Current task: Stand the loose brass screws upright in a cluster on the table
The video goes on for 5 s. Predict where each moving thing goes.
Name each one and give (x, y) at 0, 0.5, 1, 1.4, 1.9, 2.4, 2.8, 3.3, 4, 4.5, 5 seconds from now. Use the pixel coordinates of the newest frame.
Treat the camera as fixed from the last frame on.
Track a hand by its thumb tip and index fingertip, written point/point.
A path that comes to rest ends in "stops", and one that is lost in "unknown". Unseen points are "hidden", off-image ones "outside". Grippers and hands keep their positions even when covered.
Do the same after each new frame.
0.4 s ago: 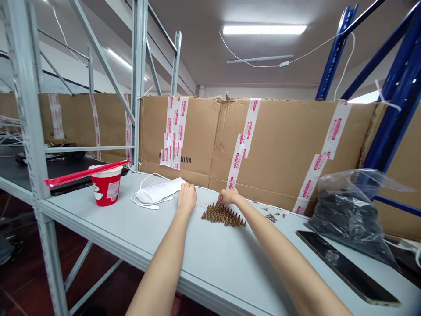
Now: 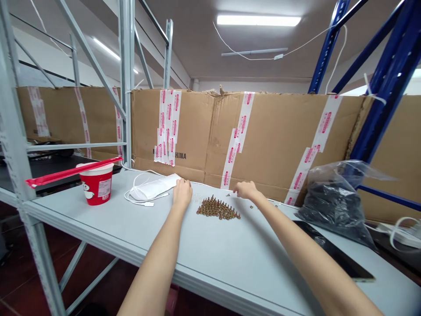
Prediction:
small brass screw: hidden (261, 210) (239, 196) (237, 201) (236, 201) (236, 202) (235, 205) (234, 205) (234, 204) (239, 200) (242, 207)
left hand: (189, 186)/(190, 187) (191, 187)/(191, 188) (228, 197)/(230, 192) (230, 203)/(232, 201) (232, 203)/(235, 202) (231, 205)/(231, 204) (231, 208)/(230, 205) (231, 210)/(228, 206) (230, 207)/(227, 206) (224, 197)/(220, 197) (197, 193)/(195, 194)
right hand: (239, 197)/(234, 195) (264, 212)/(260, 209) (244, 198)/(239, 196) (240, 203)/(235, 203) (236, 203)/(234, 205) (237, 204)/(234, 206) (237, 208)/(232, 210) (236, 208)/(232, 209) (236, 207)/(233, 208) (243, 205)/(239, 202) (244, 209)/(243, 208)

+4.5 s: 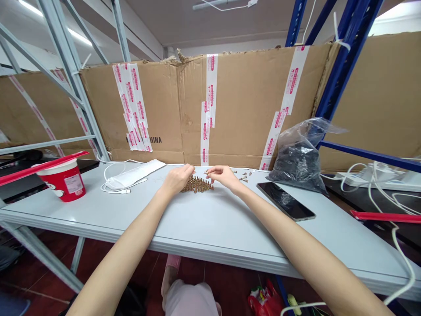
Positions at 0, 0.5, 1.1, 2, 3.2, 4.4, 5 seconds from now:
small brass screw: (206, 173) (212, 179) (212, 177) (195, 174) hidden hidden hidden
small brass screw: hidden hidden hidden hidden (232, 179) (204, 172) (201, 171)
left hand: (192, 173)/(191, 174) (173, 174)/(172, 175) (170, 179)/(170, 179) (165, 172)/(168, 174) (168, 172)/(168, 174) (200, 177)/(204, 175) (199, 172)/(200, 173)
right hand: (209, 177)/(207, 175) (213, 180)/(213, 179) (212, 175)/(213, 176) (197, 173)/(196, 173) (234, 181)/(232, 178) (202, 174)/(204, 171) (203, 173)/(203, 170)

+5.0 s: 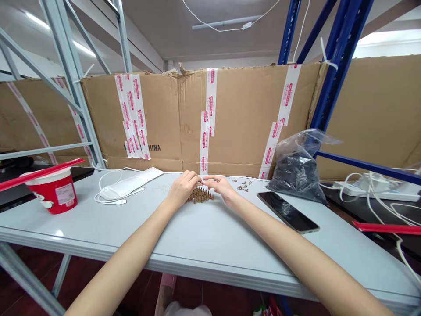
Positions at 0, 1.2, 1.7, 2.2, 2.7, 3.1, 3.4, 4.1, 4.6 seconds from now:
left hand: (200, 182)/(200, 182) (200, 186)/(201, 184) (200, 187)/(199, 186) (197, 186)/(199, 186) (198, 187)/(198, 187) (197, 186)/(201, 186) (201, 187)/(198, 186) (200, 187)/(198, 188) (185, 175)/(184, 176)
right hand: (203, 183)/(203, 179) (203, 184)/(210, 180) (204, 184)/(211, 180) (204, 184)/(211, 180) (203, 184)/(210, 181) (204, 183)/(213, 181) (203, 184)/(211, 181) (204, 185)/(211, 182) (209, 186)/(205, 182)

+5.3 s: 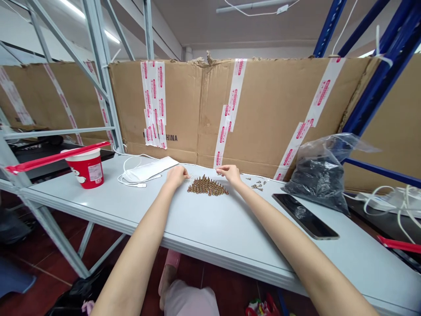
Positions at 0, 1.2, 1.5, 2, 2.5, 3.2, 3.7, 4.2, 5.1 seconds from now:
small brass screw: (216, 171) (208, 175) hidden hidden hidden hidden hidden hidden hidden
left hand: (189, 178)/(187, 178) (188, 176)/(185, 178) (188, 176)/(185, 178) (190, 173)/(187, 176) (198, 172)/(200, 172) (197, 173)/(197, 175) stops
right hand: (216, 170)/(216, 171) (209, 172)/(211, 174) (226, 176)/(220, 171) (223, 177)/(218, 177) (222, 178)/(216, 177) (222, 186)/(218, 186) (224, 186)/(220, 182) (220, 185)/(220, 184) (220, 184)/(218, 183)

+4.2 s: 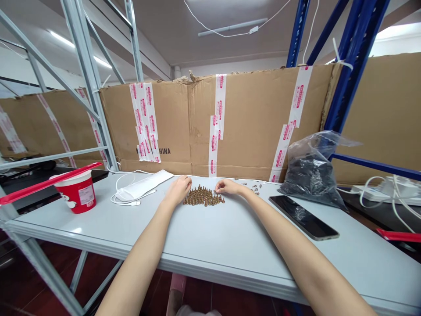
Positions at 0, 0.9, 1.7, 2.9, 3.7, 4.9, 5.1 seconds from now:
small brass screw: hidden hidden (226, 186) (196, 176) (196, 177) stops
left hand: (190, 184)/(191, 186) (190, 184)/(192, 186) (190, 184)/(192, 187) (199, 181)/(196, 179) (195, 179)/(194, 180) stops
right hand: (216, 193)/(216, 193) (215, 193)/(213, 192) (228, 191)/(225, 188) (196, 175)/(197, 174) (196, 178)/(196, 181) stops

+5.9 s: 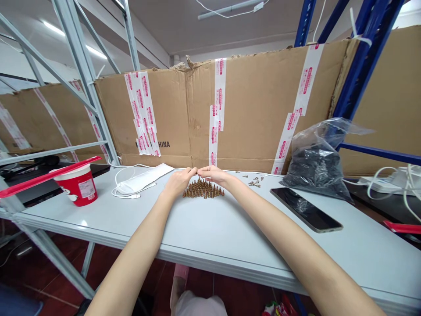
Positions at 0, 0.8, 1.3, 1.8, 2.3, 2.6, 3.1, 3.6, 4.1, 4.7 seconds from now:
small brass screw: (197, 170) (195, 171) (198, 173) (196, 173) (195, 171) (194, 171) (201, 172) (203, 172) (200, 174) (200, 178)
left hand: (191, 175)/(195, 173) (194, 175)/(191, 177) (195, 176)/(194, 176) (197, 176)/(194, 175) (194, 174)/(192, 176) (194, 172)/(190, 178) (189, 170)/(187, 174) (185, 180)/(184, 181) (185, 186)/(184, 186) (186, 181)/(182, 183)

